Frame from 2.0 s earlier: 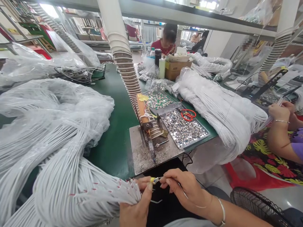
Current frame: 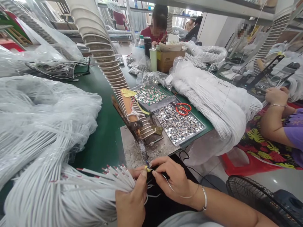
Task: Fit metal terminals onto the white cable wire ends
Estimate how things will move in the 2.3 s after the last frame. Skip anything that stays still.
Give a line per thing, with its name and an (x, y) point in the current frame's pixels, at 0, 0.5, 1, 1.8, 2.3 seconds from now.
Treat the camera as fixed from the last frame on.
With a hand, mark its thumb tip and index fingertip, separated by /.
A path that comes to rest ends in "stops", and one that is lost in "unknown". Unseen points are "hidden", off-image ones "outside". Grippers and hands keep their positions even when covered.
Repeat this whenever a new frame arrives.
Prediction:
thin solder wire: (176, 194) (175, 192) (175, 190) (175, 188) (176, 191)

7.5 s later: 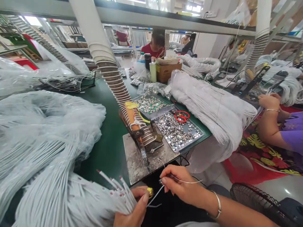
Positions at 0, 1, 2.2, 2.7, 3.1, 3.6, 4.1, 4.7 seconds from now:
bundle of white cables: (56, 192) (58, 204) (58, 194) (61, 188) (61, 190) (60, 192) (65, 186) (58, 197)
thin solder wire: (185, 182) (182, 196) (187, 196) (186, 194) (185, 196) (183, 194) stops
small yellow connector holder: (150, 192) (150, 192) (147, 174) (147, 173) (147, 172) (147, 171) (147, 171) (148, 178)
small metal terminal: (161, 182) (153, 193) (152, 173) (151, 171) (151, 173) (150, 170) (150, 169) (151, 176)
left hand: (148, 196)/(144, 196) (149, 194)/(148, 200) (147, 181)/(147, 184) (148, 183)/(152, 180) unknown
right hand: (162, 180)/(161, 182) (163, 188)/(157, 193) (168, 190)/(167, 192) (167, 188)/(172, 193) (168, 190)/(168, 194) (164, 186)/(165, 190) (165, 186)/(168, 190) (164, 184)/(167, 190)

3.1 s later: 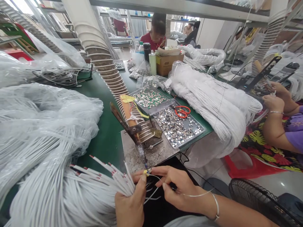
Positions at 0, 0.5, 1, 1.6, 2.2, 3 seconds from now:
bundle of white cables: (51, 189) (50, 192) (56, 185) (50, 195) (53, 206) (52, 207)
thin solder wire: (184, 194) (182, 192) (183, 191) (181, 191) (176, 210) (180, 202)
small yellow connector holder: (145, 169) (145, 168) (145, 168) (146, 175) (152, 217) (149, 218)
right hand: (166, 188)/(166, 192) (162, 184)/(163, 189) (163, 184)/(166, 188) (162, 182)/(165, 188) (149, 207)/(142, 207) (149, 210)/(154, 208)

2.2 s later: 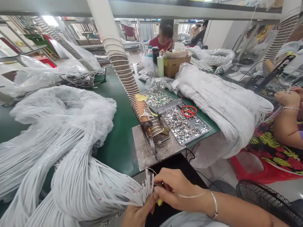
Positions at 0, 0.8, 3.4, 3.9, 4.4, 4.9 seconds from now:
thin solder wire: (182, 195) (185, 190) (192, 127) (195, 119) (191, 173) (187, 185)
small yellow connector holder: (160, 202) (158, 202) hidden hidden hidden (160, 178)
small metal terminal: hidden hidden hidden (180, 117) (169, 169) (162, 179)
left hand: (157, 191)/(153, 210) (157, 187)/(156, 200) unknown
right hand: (158, 190)/(152, 190) (158, 193)/(162, 193) (178, 121)/(176, 122) (180, 118)/(180, 119) (170, 169)/(171, 170) (165, 180)/(163, 181)

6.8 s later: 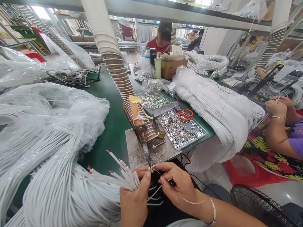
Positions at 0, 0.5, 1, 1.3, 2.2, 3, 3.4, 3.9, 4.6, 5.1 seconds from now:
bundle of white cables: (62, 188) (62, 186) (60, 188) (61, 185) (61, 190) (59, 199) (61, 197) (64, 192) hidden hidden
thin solder wire: (182, 197) (183, 198) (181, 197) (180, 195) (179, 194) (170, 210) (178, 211) (184, 199) (183, 197) (190, 140)
small yellow connector holder: (150, 169) (150, 170) (150, 170) (150, 168) (154, 180) (155, 200) (156, 214) (152, 208) hidden hidden
small metal terminal: (153, 168) (153, 169) (153, 168) (152, 166) (157, 179) hidden hidden hidden hidden hidden
left hand: (149, 171)/(151, 175) (149, 172)/(149, 177) (147, 170)/(147, 174) (147, 169)/(146, 174) (148, 183)/(151, 183) (154, 202)/(153, 202) (147, 200)/(151, 218) (151, 198)/(152, 200) unknown
right hand: (164, 181)/(163, 186) (164, 182)/(162, 188) (162, 180)/(160, 185) (162, 178)/(160, 184) (161, 178)/(162, 183) (145, 204)/(141, 204) (154, 203)/(151, 207) (158, 200)/(159, 202) (161, 190)/(164, 195) (177, 130)/(177, 133)

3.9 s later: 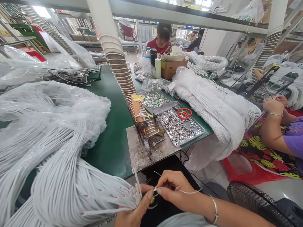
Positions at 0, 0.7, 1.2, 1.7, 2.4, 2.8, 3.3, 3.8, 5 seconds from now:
bundle of white cables: (70, 183) hidden hidden (66, 176) (66, 186) (67, 186) (67, 186) (68, 184) (67, 181)
thin solder wire: (182, 191) (181, 189) (188, 137) (196, 132) (182, 191) (180, 193) (183, 193) (182, 189) (179, 186)
small yellow connector holder: (152, 200) hidden hidden (146, 190) (153, 183) (153, 183) (153, 182) (151, 171) (150, 166)
small metal terminal: hidden hidden hidden (180, 127) (157, 184) (155, 185) (156, 181) (154, 170) (153, 165)
right hand: (157, 191)/(159, 194) (161, 182)/(163, 187) (176, 128)/(176, 130) (181, 127)/(181, 129) (159, 184)/(157, 187) (157, 187)/(156, 187) (162, 181)/(153, 179) (163, 176)/(163, 182) (160, 173)/(159, 178)

